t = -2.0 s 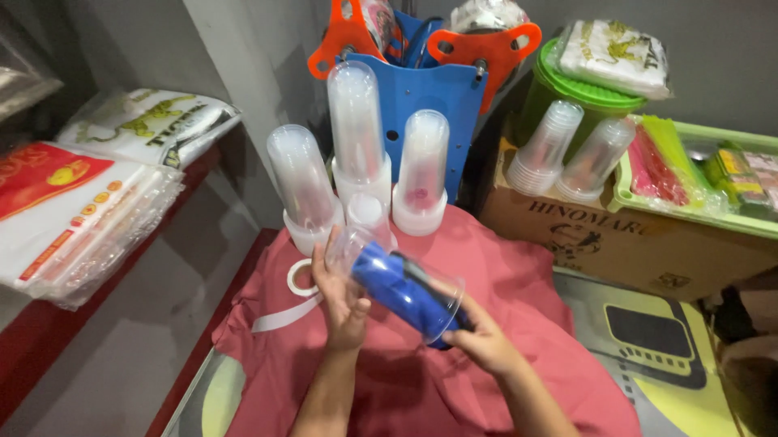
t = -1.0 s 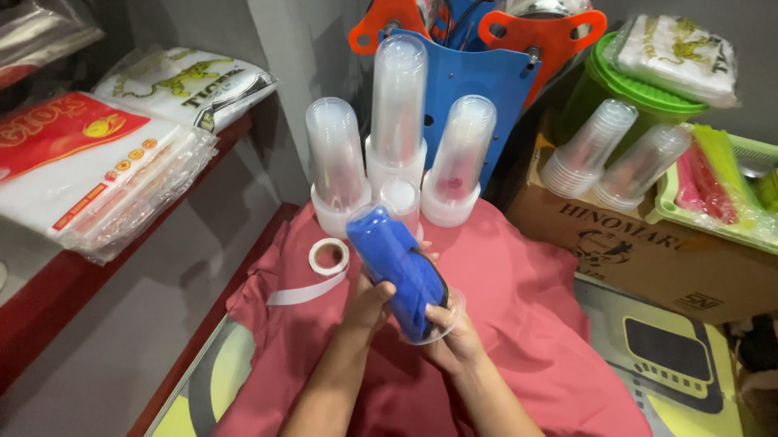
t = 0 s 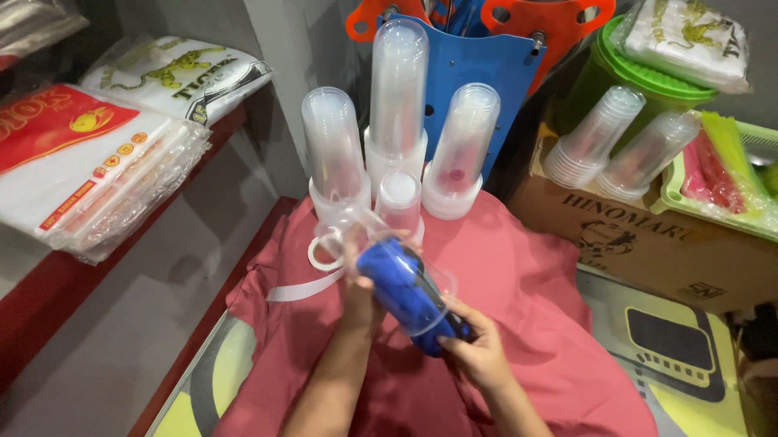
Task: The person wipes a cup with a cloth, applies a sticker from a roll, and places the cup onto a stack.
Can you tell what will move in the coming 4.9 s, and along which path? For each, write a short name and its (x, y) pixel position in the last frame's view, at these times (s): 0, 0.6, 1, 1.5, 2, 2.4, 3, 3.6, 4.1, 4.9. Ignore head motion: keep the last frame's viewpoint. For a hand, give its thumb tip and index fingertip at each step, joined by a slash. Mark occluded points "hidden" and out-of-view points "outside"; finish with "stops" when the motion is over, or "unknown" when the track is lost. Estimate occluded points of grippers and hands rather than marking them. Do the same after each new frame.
clear plastic cup: (383, 269) (399, 288) (435, 307) (430, 301) (426, 291) (409, 284) (384, 274) (379, 263) (417, 279) (408, 274)
blue cloth with black edge: (411, 295) (473, 274) (472, 279) (474, 287) (467, 285) (471, 286) (472, 299) (455, 300) (451, 268) (431, 290)
left hand: (364, 285)/(368, 221) (362, 289)/(401, 230) (434, 304)/(456, 266) (429, 286)/(440, 262) (420, 276)/(433, 252) (377, 268)/(415, 243) (338, 269)/(393, 224) (340, 268)/(378, 215) (402, 284)/(393, 218) (387, 281)/(386, 219)
right hand: (439, 340)/(445, 304) (496, 322)/(490, 279) (492, 281)/(488, 272) (493, 260)/(479, 247) (469, 292)/(462, 268) (469, 275)/(469, 252) (451, 317)/(452, 302) (448, 319)/(460, 288) (460, 287)/(467, 249) (425, 320)/(423, 265)

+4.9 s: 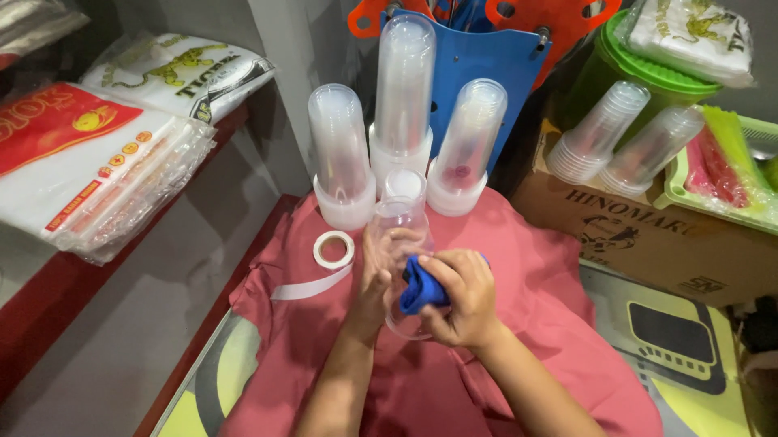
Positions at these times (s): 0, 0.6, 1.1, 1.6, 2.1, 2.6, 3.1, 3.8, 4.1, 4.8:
clear plastic cup: (405, 267) (416, 276) (402, 264) (406, 277) (404, 271) (408, 271) (405, 257) (414, 262) (413, 253) (408, 245)
blue cloth with black edge: (428, 283) (433, 246) (429, 288) (437, 252) (431, 267) (438, 250) (453, 236) (449, 236) (450, 230) (452, 228)
left hand: (383, 274)/(382, 212) (397, 276)/(392, 226) (387, 265)/(385, 216) (396, 277)/(399, 223) (368, 262)/(386, 223) (403, 292)/(386, 227) (385, 254)/(376, 211) (384, 253)/(405, 215) (393, 239)/(395, 218) (414, 264)/(394, 205)
right hand: (421, 312)/(419, 258) (430, 268)/(447, 212) (417, 324)/(423, 265) (440, 285)/(442, 224) (434, 291)/(431, 236) (455, 276)/(452, 222) (437, 252)/(468, 216) (451, 258)/(461, 209) (433, 265)/(462, 202) (427, 256)/(466, 205)

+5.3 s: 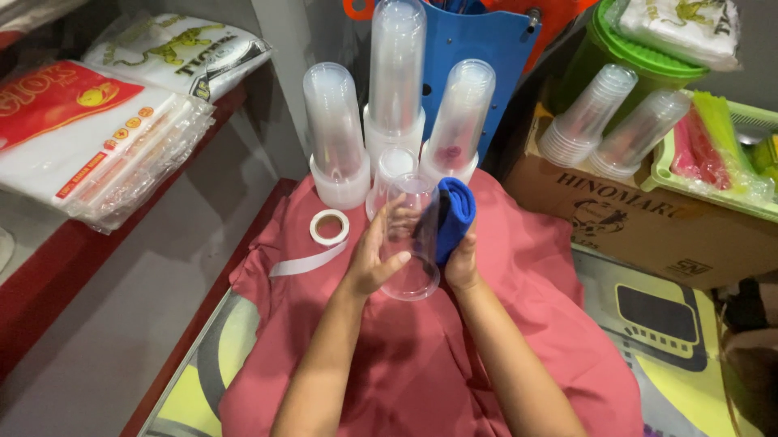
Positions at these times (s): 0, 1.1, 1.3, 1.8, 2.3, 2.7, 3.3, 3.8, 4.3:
left hand: (410, 256)/(402, 195) (422, 268)/(390, 193) (425, 269)/(392, 193) (426, 268)/(393, 194) (420, 262)/(401, 199) (425, 274)/(410, 206) (404, 251)/(401, 197) (423, 264)/(399, 198) (401, 248)/(392, 203)
right hand: (466, 232)/(449, 183) (453, 229)/(449, 189) (450, 229)/(447, 185) (455, 232)/(451, 186) (461, 231)/(460, 188) (460, 231)/(460, 187) (461, 227)/(460, 183) (459, 234)/(456, 191) (458, 238)/(460, 191)

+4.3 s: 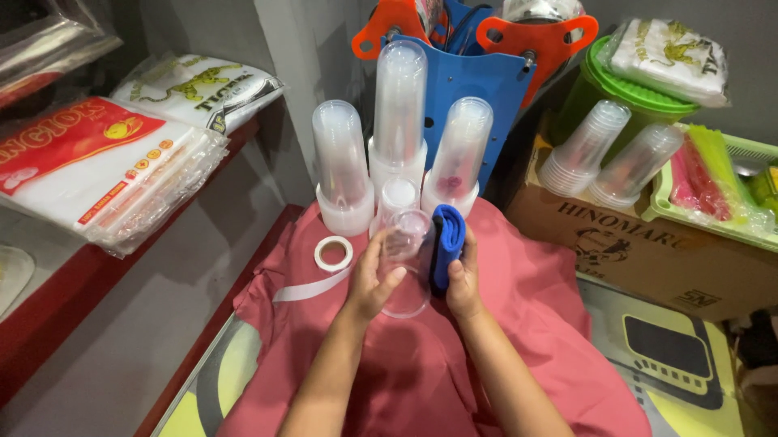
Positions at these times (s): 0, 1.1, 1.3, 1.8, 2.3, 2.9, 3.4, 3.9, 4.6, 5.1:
clear plastic cup: (406, 261) (400, 263) (401, 259) (404, 262) (403, 264) (404, 259) (409, 262) (404, 259) (397, 289) (396, 265)
blue cloth with black edge: (446, 245) (434, 240) (437, 240) (439, 240) (437, 242) (442, 242) (445, 242) (445, 243) (394, 240) (401, 225)
left hand: (403, 271)/(395, 227) (410, 271)/(380, 226) (404, 266)/(388, 226) (394, 264)/(385, 219) (418, 282)/(385, 231) (397, 267)/(386, 225) (424, 282)/(396, 228) (402, 269)/(390, 222) (400, 274)/(400, 248) (407, 274)/(391, 225)
right hand: (458, 262)/(460, 217) (442, 260)/(445, 217) (449, 258)/(446, 216) (449, 259)/(447, 215) (450, 262)/(449, 217) (453, 262)/(451, 218) (458, 263)/(454, 219) (455, 263)/(455, 216) (353, 276)/(349, 230) (407, 235)/(406, 198)

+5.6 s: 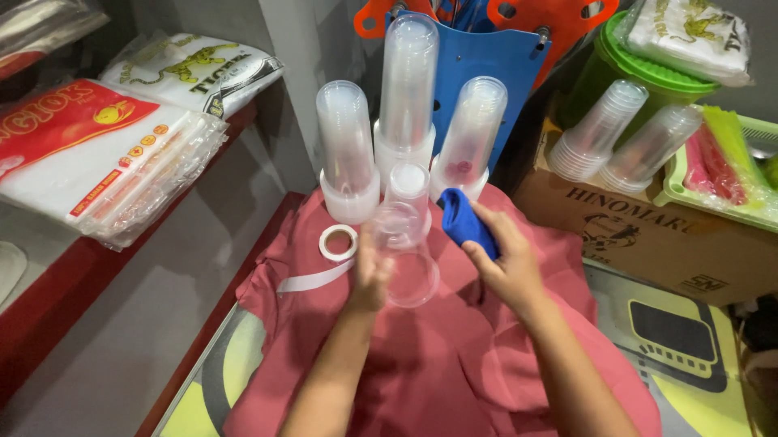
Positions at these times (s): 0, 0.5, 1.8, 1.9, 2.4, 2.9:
clear plastic cup: (402, 252) (355, 248) (328, 250) (358, 256) (446, 248) (447, 245)
blue cloth with black edge: (467, 225) (487, 248) (495, 254) stops
left hand: (394, 254)/(378, 210) (303, 242)/(341, 203) (268, 256)/(308, 195) (327, 274)/(348, 205) (377, 254)/(354, 233) (359, 251)/(354, 240)
right hand: (464, 244)/(470, 203) (454, 248)/(468, 218) (402, 230)/(379, 222) (401, 297)/(386, 229) (425, 282)/(462, 223) (403, 301)/(402, 285)

